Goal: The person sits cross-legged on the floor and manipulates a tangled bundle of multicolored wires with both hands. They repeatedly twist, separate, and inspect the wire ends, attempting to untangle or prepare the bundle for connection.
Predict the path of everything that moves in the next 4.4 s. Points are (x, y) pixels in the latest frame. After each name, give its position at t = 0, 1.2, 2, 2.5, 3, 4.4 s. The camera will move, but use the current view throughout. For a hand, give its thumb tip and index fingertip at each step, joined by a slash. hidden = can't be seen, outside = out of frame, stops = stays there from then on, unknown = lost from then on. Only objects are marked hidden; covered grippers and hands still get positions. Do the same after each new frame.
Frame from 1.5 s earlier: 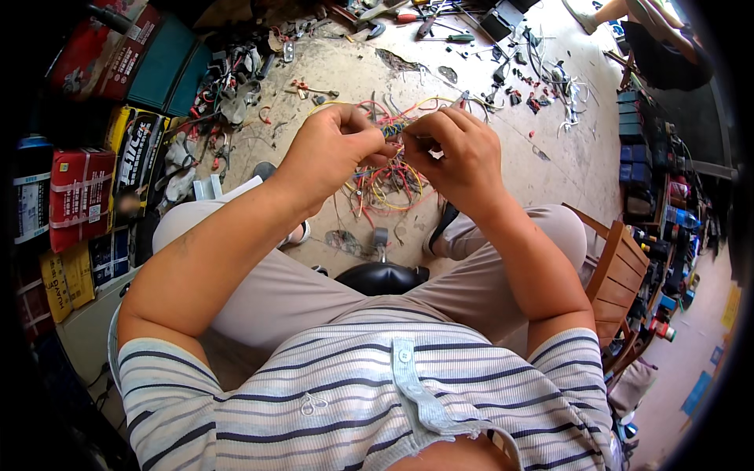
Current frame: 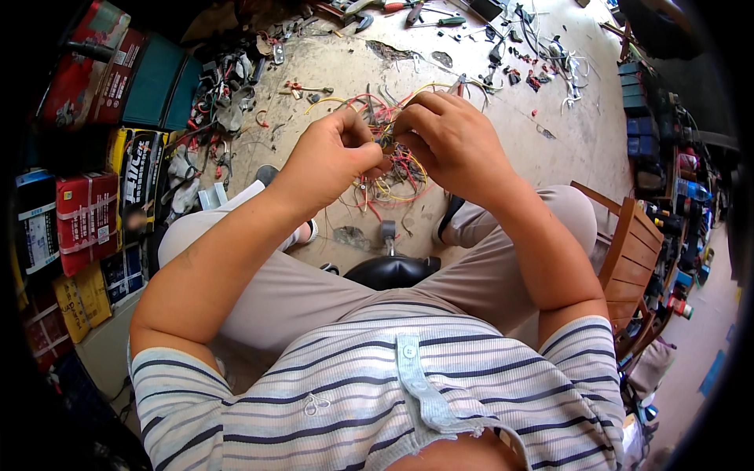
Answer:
small knot of thin multicolored wires: (388, 140) (386, 115) (377, 110) (372, 108) (388, 114) (391, 124)
left hand: (377, 145)/(372, 146) (368, 120)/(382, 118) (358, 111)/(369, 105) (354, 109)/(363, 101) (369, 117)/(378, 107) (381, 128)/(381, 127)
right hand: (409, 136)/(412, 133) (400, 115)/(394, 119) (400, 160)/(408, 165) (408, 160)/(413, 161) (416, 116)/(410, 101) (401, 137)/(405, 127)

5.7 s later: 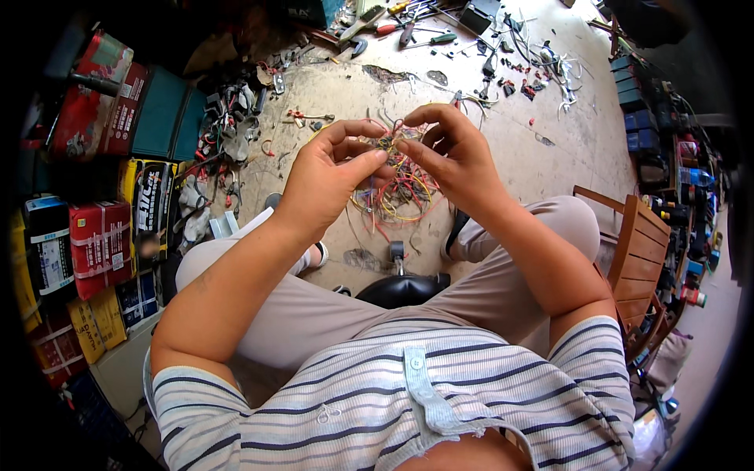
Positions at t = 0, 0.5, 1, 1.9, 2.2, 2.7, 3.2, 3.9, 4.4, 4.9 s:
small knot of thin multicolored wires: (388, 145) (385, 136) (380, 138) (367, 129) (367, 129) (388, 133) (379, 138) (376, 136) (381, 144) (377, 138)
left hand: (382, 152)/(383, 135) (374, 144)/(377, 133) (368, 144)/(374, 133) (358, 134)/(369, 133) (356, 134)/(361, 127) (373, 140)/(380, 133) (369, 145)/(369, 138) (366, 144)/(363, 141) (366, 143)/(374, 139) (372, 147)/(375, 139)
right hand: (405, 145)/(411, 135) (398, 149)/(392, 139) (394, 159)/(394, 156) (406, 134)/(397, 130) (397, 147)/(389, 138) (402, 152)/(397, 145) (394, 154)/(392, 147) (387, 151)/(389, 143) (407, 131)/(406, 129) (407, 138)/(409, 135)

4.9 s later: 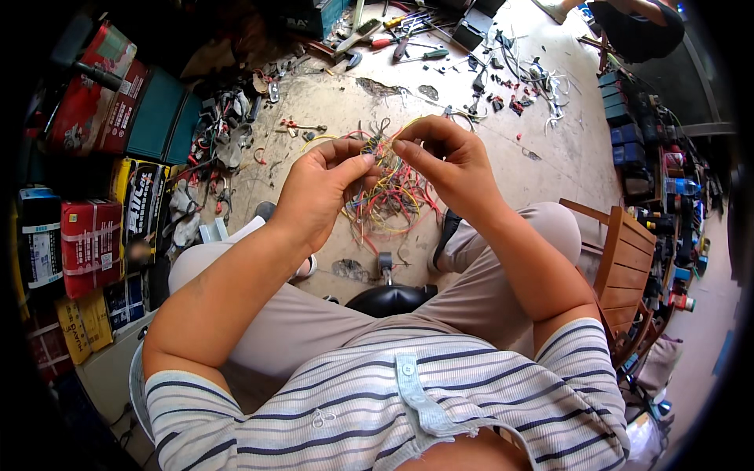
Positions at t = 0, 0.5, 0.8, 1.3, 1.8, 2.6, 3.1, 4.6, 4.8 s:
small knot of thin multicolored wires: (373, 148) (380, 155) (381, 156) (384, 155) (381, 155) (384, 155) (381, 149) (409, 191) (405, 193)
left hand: (368, 157)/(370, 150) (370, 161)/(367, 154) (372, 164)/(367, 155) (373, 165)/(368, 156) (371, 163)/(366, 157) (377, 165)/(373, 159) (374, 160)/(372, 151) (397, 189)/(400, 191) (395, 192)/(397, 192)
right hand: (402, 149)/(404, 146) (399, 164)/(401, 158) (399, 165)/(403, 160) (400, 160)/(407, 160) (390, 168)/(401, 167) (393, 164)/(400, 163) (390, 156)/(396, 155) (398, 162)/(396, 154) (395, 163)/(392, 154)

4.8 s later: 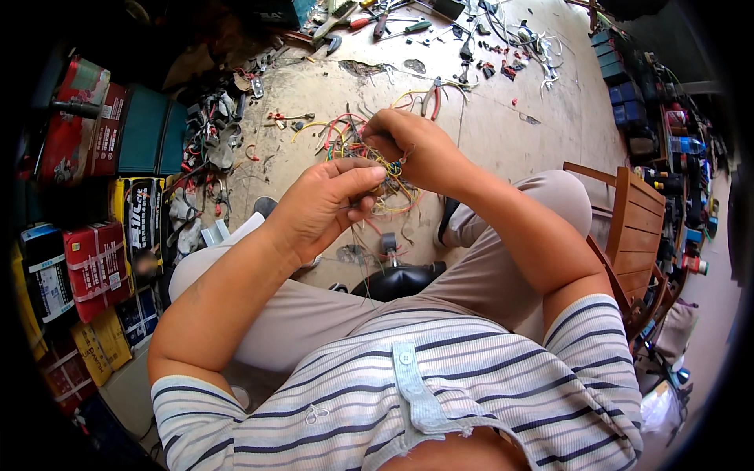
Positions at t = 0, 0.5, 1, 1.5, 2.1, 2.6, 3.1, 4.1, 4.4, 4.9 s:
small knot of thin multicolored wires: (391, 172) (397, 178) (357, 132) (359, 130) (351, 128) (341, 121) (358, 134) (381, 159) (389, 186) (387, 226)
left hand: (378, 172)/(381, 172) (384, 180)/(387, 180) (345, 140)/(348, 128) (349, 138)/(353, 125) (349, 137)/(348, 122) (339, 127)/(328, 112) (363, 149)/(350, 132) (378, 169)/(378, 165) (384, 193)/(386, 190) (383, 231)/(383, 228)
right hand: (378, 141)/(375, 133) (362, 148)/(364, 138) (384, 110)/(371, 115) (371, 133)/(365, 131) (362, 137)/(358, 142) (367, 157)/(358, 155) (372, 139)/(368, 135) (386, 121)/(377, 121) (392, 122)/(387, 122) (408, 113)/(402, 111)

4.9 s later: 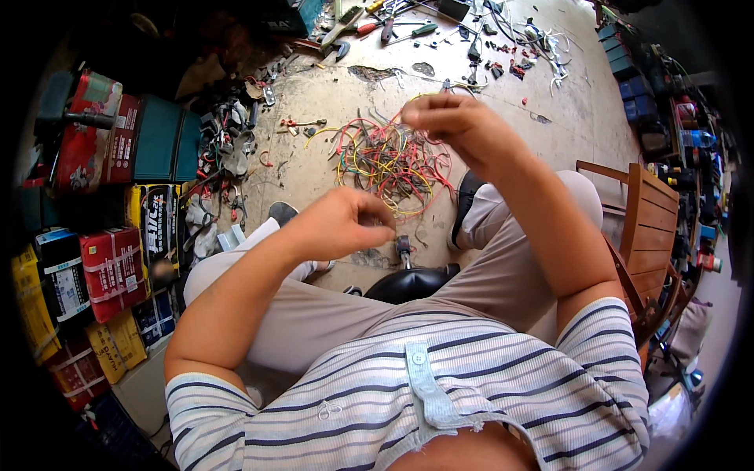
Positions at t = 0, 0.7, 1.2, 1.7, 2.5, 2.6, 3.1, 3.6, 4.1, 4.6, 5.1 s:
small knot of thin multicolored wires: (395, 228) (392, 194) (380, 165) (388, 171) (371, 159) (363, 151) (356, 135) (365, 139) (373, 146) stops
left hand: (391, 234)/(391, 230) (384, 199)/(387, 195) (368, 165)/(373, 164) (375, 176)/(382, 172) (362, 163)/(364, 165) (350, 151)/(355, 152) (342, 141)/(345, 139) (350, 146)/(356, 147) (358, 152)/(365, 153) stops
right hand: (411, 116)/(406, 115) (405, 127)/(395, 132) (412, 109)/(401, 114) (384, 134)/(378, 143) (382, 131)/(365, 126) (386, 142)/(367, 140) (378, 159)/(366, 149) (389, 140)/(388, 143) (383, 135)/(382, 126) stops

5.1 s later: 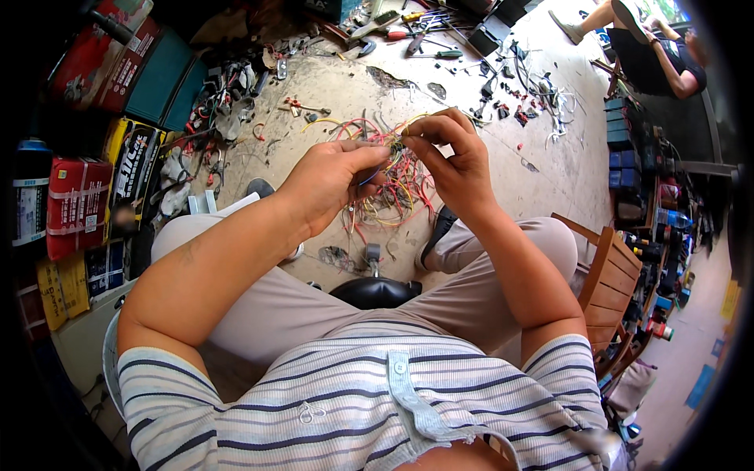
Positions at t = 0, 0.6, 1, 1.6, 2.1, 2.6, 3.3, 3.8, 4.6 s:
small knot of thin multicolored wires: (397, 147) (396, 146) (395, 142) (394, 142) (395, 144) (389, 125) (398, 137) (385, 127) (391, 129)
left hand: (382, 150)/(387, 154) (381, 151)/(386, 156) (379, 149)/(386, 151) (381, 148)/(385, 147) (384, 152)/(388, 149) (369, 131)/(375, 126) (379, 149)/(390, 143) (367, 136)/(376, 126) (380, 143)/(382, 125)
right hand: (411, 144)/(412, 134) (413, 145)/(414, 136) (413, 146)/(416, 139) (409, 152)/(410, 135) (408, 151)/(410, 142) (408, 157)/(405, 153) (405, 146)/(398, 140) (398, 166)/(398, 167) (407, 141)/(395, 137)

